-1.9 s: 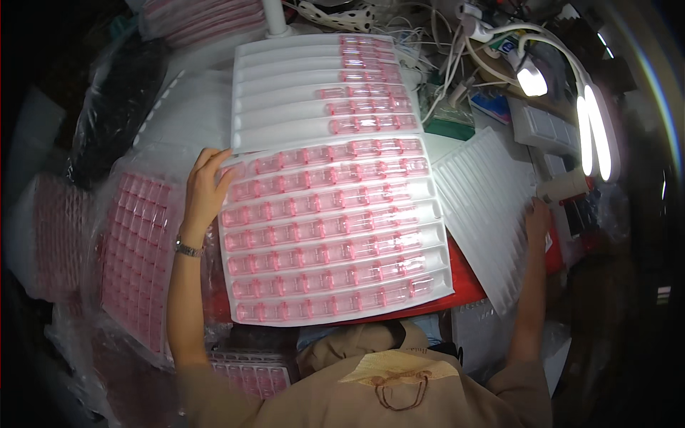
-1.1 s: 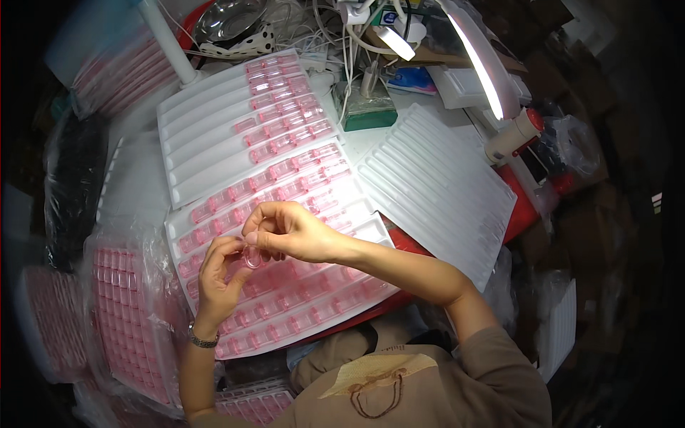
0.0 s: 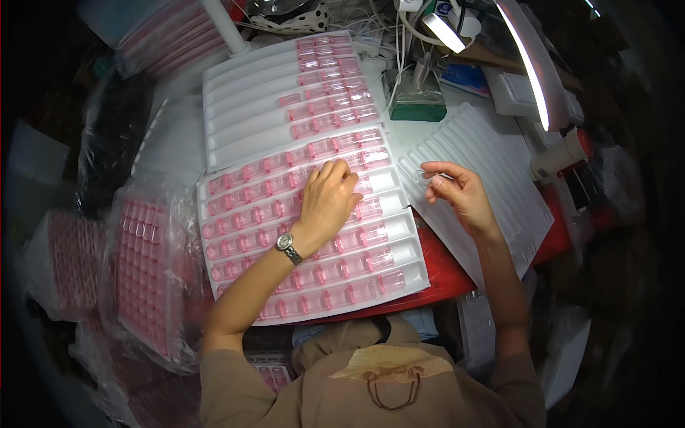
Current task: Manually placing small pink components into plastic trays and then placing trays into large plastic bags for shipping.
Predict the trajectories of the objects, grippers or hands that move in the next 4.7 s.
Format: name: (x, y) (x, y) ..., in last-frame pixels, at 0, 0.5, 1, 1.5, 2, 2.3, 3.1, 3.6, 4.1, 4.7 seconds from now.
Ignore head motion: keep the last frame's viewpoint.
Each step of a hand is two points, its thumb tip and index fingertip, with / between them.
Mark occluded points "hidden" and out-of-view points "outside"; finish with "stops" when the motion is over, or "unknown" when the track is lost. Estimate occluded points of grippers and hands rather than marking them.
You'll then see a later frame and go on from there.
translucent pink cap: (369, 209) (369, 209) (369, 209) (373, 219) (380, 208) (385, 204) stops
translucent pink cap: (346, 215) (346, 215) (346, 215) (346, 215) (346, 215) (346, 215) (346, 215) (346, 215) (353, 214) (364, 210)
left hand: (357, 196)/(358, 179) (363, 191)/(362, 173) (358, 208)/(354, 193) (373, 230)/(375, 207) (380, 218)/(379, 199) (357, 202)/(351, 187) (364, 195)/(359, 180) (337, 206)/(334, 187) (359, 230)/(354, 205) (361, 222)/(358, 204)
right hand: (436, 177)/(428, 168) (491, 190)/(515, 167) (547, 217)/(550, 205) (429, 221)/(426, 222) (394, 189)/(397, 195) (438, 170)/(428, 164) (533, 244)/(535, 229) (511, 237)/(523, 224) (411, 195)/(412, 198) (413, 156)/(410, 157)

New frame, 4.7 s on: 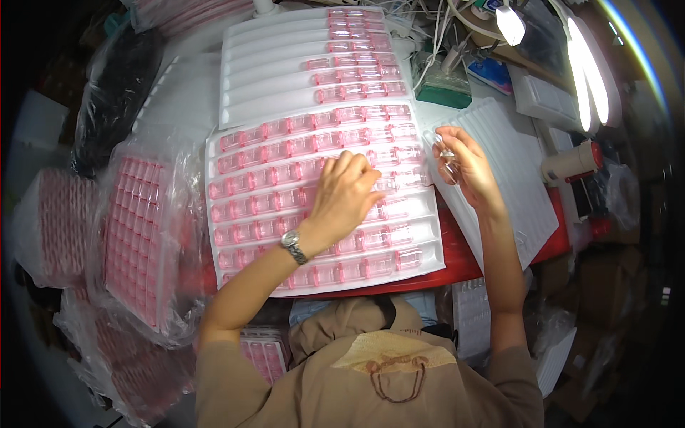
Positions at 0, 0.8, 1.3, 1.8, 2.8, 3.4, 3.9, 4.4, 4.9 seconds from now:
translucent pink cap: hidden hidden hidden hidden (326, 200) (335, 189) stops
translucent pink cap: hidden hidden hidden hidden hidden hidden hidden (289, 198) (299, 211)
left hand: (377, 196)/(377, 177) (361, 174)/(358, 157) (358, 205)/(353, 182) (358, 201)/(357, 179) (332, 220)/(336, 197) (330, 201)/(332, 177) (329, 204)/(332, 185) (298, 198)/(297, 174) (302, 224)/(294, 201)
right hand: (438, 136)/(433, 137) (443, 122)/(427, 124) (372, 171)/(382, 163) (469, 163)/(459, 153) (484, 203)/(478, 178) (399, 168)/(386, 152) (474, 209)/(480, 184) (521, 225)/(523, 222) (319, 188)/(327, 190)

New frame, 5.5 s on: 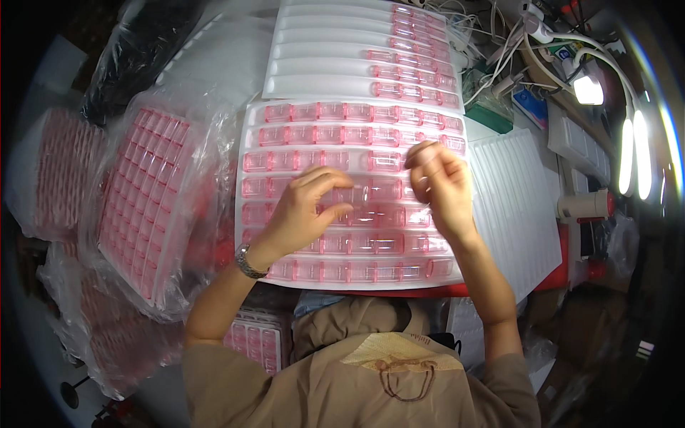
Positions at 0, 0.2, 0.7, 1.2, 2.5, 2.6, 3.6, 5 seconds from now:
white ribbed plastic tray: (514, 214) (514, 214) (514, 214) (514, 214) outside outside outside outside
clear bag of stacked trays with clear parts: (469, 333) (469, 333) (469, 333) (469, 333) (469, 333) (469, 333) (459, 318) (535, 378)
left hand: (353, 208)/(355, 188) (355, 196)/(356, 175) (367, 220)/(368, 196) (375, 228)/(378, 207) (308, 129)/(315, 109) (322, 139)/(330, 118) (453, 277)/(446, 267) (574, 326)/(564, 330)
right hand: (430, 161)/(417, 168) (471, 153)/(451, 149) (371, 189)/(382, 176) (368, 215)/(386, 177) outside outside (431, 375)/(428, 377) outside

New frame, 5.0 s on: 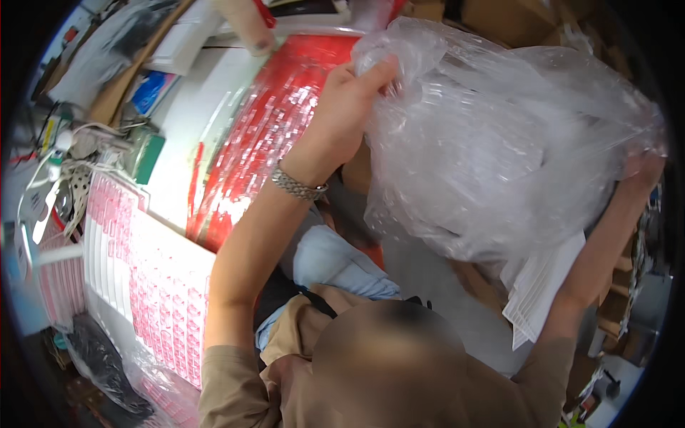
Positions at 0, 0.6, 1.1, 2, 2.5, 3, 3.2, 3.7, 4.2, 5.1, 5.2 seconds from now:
clear bag of stacked trays with clear parts: (498, 150) (371, 105) (226, 136) (357, 98) (357, 98) (357, 98) (357, 98) (287, 91) (248, 130) (243, 135) (239, 139)

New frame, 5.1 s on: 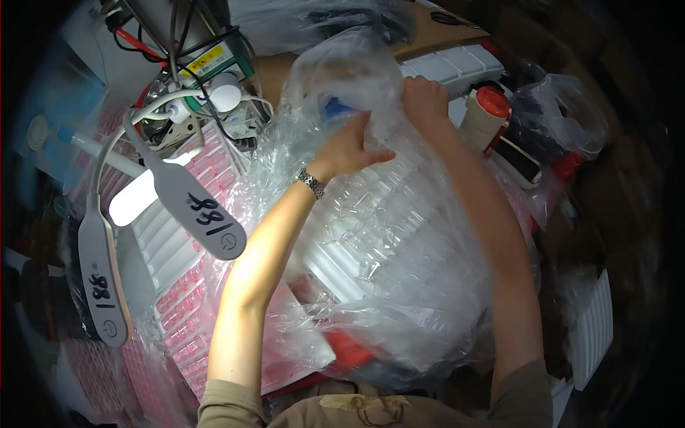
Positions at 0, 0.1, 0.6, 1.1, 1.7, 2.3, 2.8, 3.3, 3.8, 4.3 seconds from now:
clear bag of stacked trays with clear parts: (391, 230) (385, 230) (414, 228) (399, 235) (421, 263) (441, 225) (383, 264) (344, 270) stops
left hand: (389, 152)/(379, 118) (372, 155)/(354, 109) (380, 121)/(361, 103) (293, 205)/(282, 184) (314, 199)/(310, 177) (347, 185)/(357, 183) (331, 248)/(333, 230) (180, 358)/(190, 328) (228, 371)/(214, 366) (197, 370)/(204, 356)
right hand: (409, 95)/(408, 93) (406, 100)/(406, 102) (477, 186)/(479, 185) (520, 216)/(528, 217) (428, 363)/(435, 361) (468, 291)/(471, 280) (458, 253)/(449, 245) (195, 330)/(194, 328) (214, 374)/(215, 367) (206, 358)/(205, 345)

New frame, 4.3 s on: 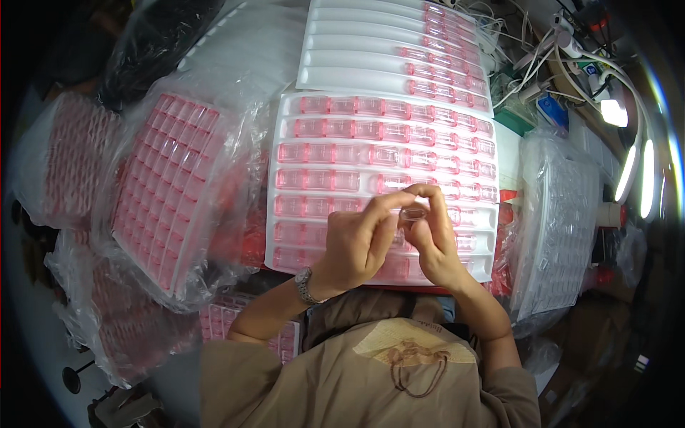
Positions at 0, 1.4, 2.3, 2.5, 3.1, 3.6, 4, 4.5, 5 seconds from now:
translucent pink cap: hidden hidden hidden hidden (343, 157) (325, 150) hidden hidden hidden
left hand: (403, 224)/(417, 211) (355, 167)/(363, 147) (354, 194)/(357, 172) (336, 189)/(339, 164) (338, 172)/(346, 147) (327, 162)/(332, 140) (315, 190)/(321, 168) (329, 196)/(331, 175) (322, 196)/(318, 169)
right hand: (408, 214)/(406, 196) (426, 123)/(416, 124) (566, 191)/(576, 191) (545, 189)/(553, 180) (437, 178)/(431, 170) (428, 107)/(413, 114) (399, 160)/(391, 147) (403, 134)/(396, 139) (352, 160)/(347, 133)

